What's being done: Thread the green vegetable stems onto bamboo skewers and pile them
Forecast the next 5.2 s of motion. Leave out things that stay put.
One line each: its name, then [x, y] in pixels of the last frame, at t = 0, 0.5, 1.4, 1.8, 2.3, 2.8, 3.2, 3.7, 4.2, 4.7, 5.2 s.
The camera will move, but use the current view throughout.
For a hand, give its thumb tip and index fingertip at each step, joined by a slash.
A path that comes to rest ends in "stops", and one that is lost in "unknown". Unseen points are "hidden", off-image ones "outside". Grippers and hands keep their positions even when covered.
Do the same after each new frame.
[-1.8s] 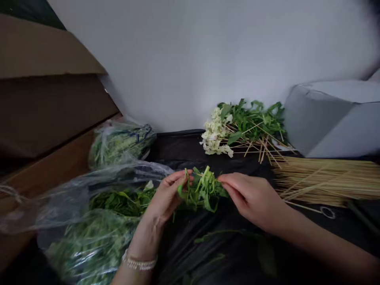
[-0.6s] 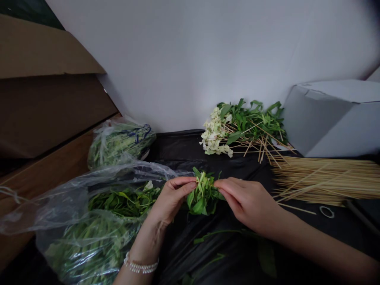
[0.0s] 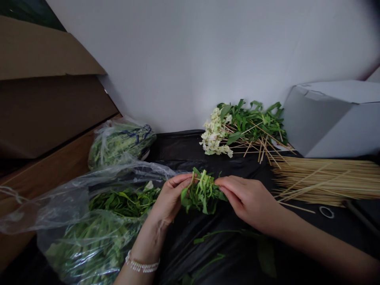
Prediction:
bamboo skewer loaded with greens: [205, 186] [205, 186] [231, 149] [227, 154] [208, 182] [206, 185] [206, 185] [207, 183] [205, 185] stops
green vegetable stem: hidden hidden [191, 192] [195, 190] [187, 175] [192, 179] [195, 179] hidden hidden hidden hidden
green vegetable stem: hidden hidden hidden hidden hidden hidden hidden [174, 172] [189, 176] [194, 178] [195, 179]
left hand: [195, 180]/[195, 175] [196, 181]/[196, 177] [180, 175]/[178, 172] [189, 191]/[196, 190] [187, 176]/[190, 172] [193, 179]/[195, 175] [196, 180]/[196, 175] [175, 170]/[176, 165] [192, 177]/[189, 173] [195, 179]/[194, 175] [197, 180]/[194, 176]
right hand: [225, 188]/[214, 188] [226, 188]/[214, 188] [251, 155]/[247, 150] [247, 159]/[242, 154] [228, 181]/[219, 179] [224, 186]/[215, 186] [224, 187]/[215, 186] [226, 182]/[218, 180] [224, 188]/[215, 187] stops

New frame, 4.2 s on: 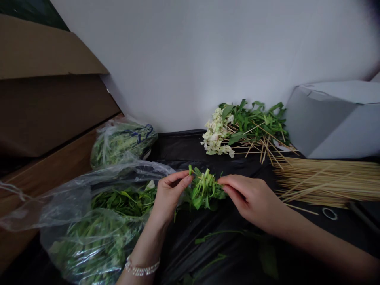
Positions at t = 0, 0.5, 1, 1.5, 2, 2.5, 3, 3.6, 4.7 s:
bamboo skewer loaded with greens: [207, 185] [206, 186] [206, 187] [206, 186] [206, 189] [226, 157] [224, 162] [220, 162] [205, 188]
green vegetable stem: [191, 176] [195, 178] [197, 179] [197, 179] [199, 186] hidden hidden hidden hidden
long stem with broad leaf: [239, 232] [239, 232] [239, 232] [239, 232] [239, 232] [239, 232] [238, 224] [211, 186] [197, 210]
left hand: [193, 177]/[190, 173] [197, 179]/[195, 175] [198, 180]/[196, 176] [198, 181]/[196, 176] [202, 186]/[199, 184] [201, 190]/[192, 193] [198, 236]/[200, 236] [188, 179]/[185, 173] [196, 185]/[192, 180]
right hand: [226, 189]/[217, 187] [226, 188]/[216, 188] [225, 189]/[216, 190] [224, 189]/[216, 188] [223, 191]/[214, 193] [246, 163]/[241, 157] [245, 164]/[238, 161] [240, 168]/[233, 166] [225, 190]/[215, 191]

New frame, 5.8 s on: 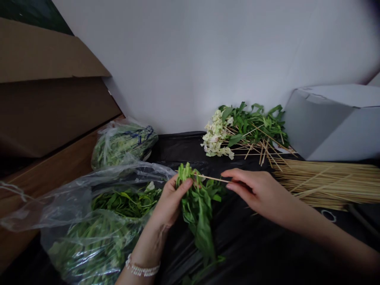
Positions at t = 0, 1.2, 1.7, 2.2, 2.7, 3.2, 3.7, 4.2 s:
bamboo skewer loaded with greens: [199, 188] [272, 113] [275, 125] [274, 131] [274, 137] stops
loose green leaf scraps: [204, 194] [204, 194] [204, 194] [209, 191] [207, 192] [178, 186] [197, 219] [210, 208]
left hand: [194, 180]/[195, 177] [202, 190]/[204, 178] [195, 181]/[195, 176] [207, 197]/[205, 187] [199, 201]/[203, 198] [181, 183]/[182, 185] [178, 230]/[186, 224] [200, 204]/[208, 201]
right hand: [230, 185]/[220, 178] [268, 139]/[271, 133] [266, 143]/[277, 129] unknown

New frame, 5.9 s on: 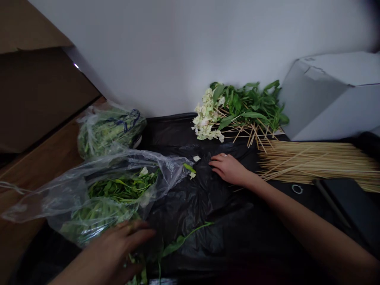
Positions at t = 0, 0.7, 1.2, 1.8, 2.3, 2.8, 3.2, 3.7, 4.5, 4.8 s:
thin leafy green stem: [187, 236] [198, 211] [192, 169] [189, 168] [190, 168] [192, 167] [190, 171] [192, 174] stops
short green stem piece: [189, 168] [189, 168] [190, 167] [190, 167] [159, 221] hidden hidden hidden hidden hidden
single bamboo skewer: [246, 187] [242, 182] [241, 186] [232, 171] [233, 169] [232, 163] [228, 162] [228, 166] stops
left hand: [141, 261]/[152, 240] [196, 213]/[198, 215] [195, 166]/[194, 160] [189, 173]/[192, 167] [157, 226]/[160, 220] [195, 162]/[200, 160] [193, 163]/[193, 161] [195, 166]/[195, 164] stops
right hand: [214, 168]/[210, 166] [240, 178]/[237, 179] [236, 182]/[234, 186] [212, 171]/[212, 175] [215, 172]/[206, 172] [215, 166]/[207, 162] [213, 163]/[206, 163] [211, 168]/[204, 166] stops

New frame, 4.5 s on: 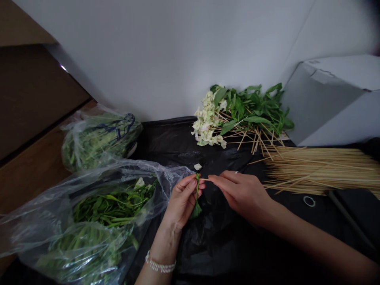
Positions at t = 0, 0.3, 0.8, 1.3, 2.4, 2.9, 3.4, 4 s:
thin leafy green stem: [197, 192] [197, 192] [198, 194] [199, 192] [197, 198] [197, 200] stops
single bamboo skewer: [240, 184] [240, 184] [245, 189] [247, 191] [233, 189] [233, 191] stops
left hand: [198, 181]/[199, 176] [199, 182]/[198, 177] [202, 184]/[200, 179] [201, 185]/[198, 179] [136, 224]/[139, 213] [72, 245]/[103, 224] [102, 226]/[122, 218] [97, 222]/[120, 208]
right hand: [219, 184]/[209, 179] [217, 185]/[209, 180] [217, 187]/[209, 185] [213, 188]/[211, 188] [215, 186]/[212, 188] [214, 189]/[212, 191] stops

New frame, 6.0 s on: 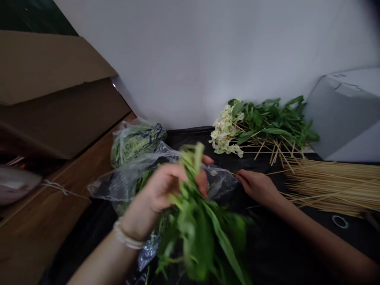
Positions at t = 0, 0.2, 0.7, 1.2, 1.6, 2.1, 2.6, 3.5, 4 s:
thin leafy green stem: hidden [231, 178] [220, 184] [241, 164] [247, 163] [244, 166] [243, 168] [219, 183] [220, 183]
single bamboo skewer: [260, 184] [256, 183] [256, 183] [276, 162] [287, 160] [285, 162] [280, 167] [245, 182] [245, 182]
bunch of leafy green stems: [199, 222] [215, 231] [158, 226] [171, 225] [195, 211] stops
thick green vegetable stem: hidden hidden hidden hidden [192, 188] [192, 188] [193, 184] [204, 173] [205, 175]
left hand: [202, 193]/[223, 175] [208, 210]/[216, 199] [148, 205]/[151, 198] [181, 216]/[202, 186] [198, 173]/[201, 168] [192, 175]/[193, 176] [194, 183]/[195, 183] [204, 176]/[205, 171] [206, 178]/[206, 174]
right hand: [238, 177]/[237, 180] [238, 177]/[239, 180] [239, 176]/[240, 180] [262, 163]/[257, 159] [273, 159]/[267, 155] [273, 161]/[266, 158] [266, 165]/[261, 162] [240, 185]/[228, 177] [240, 185]/[228, 177]

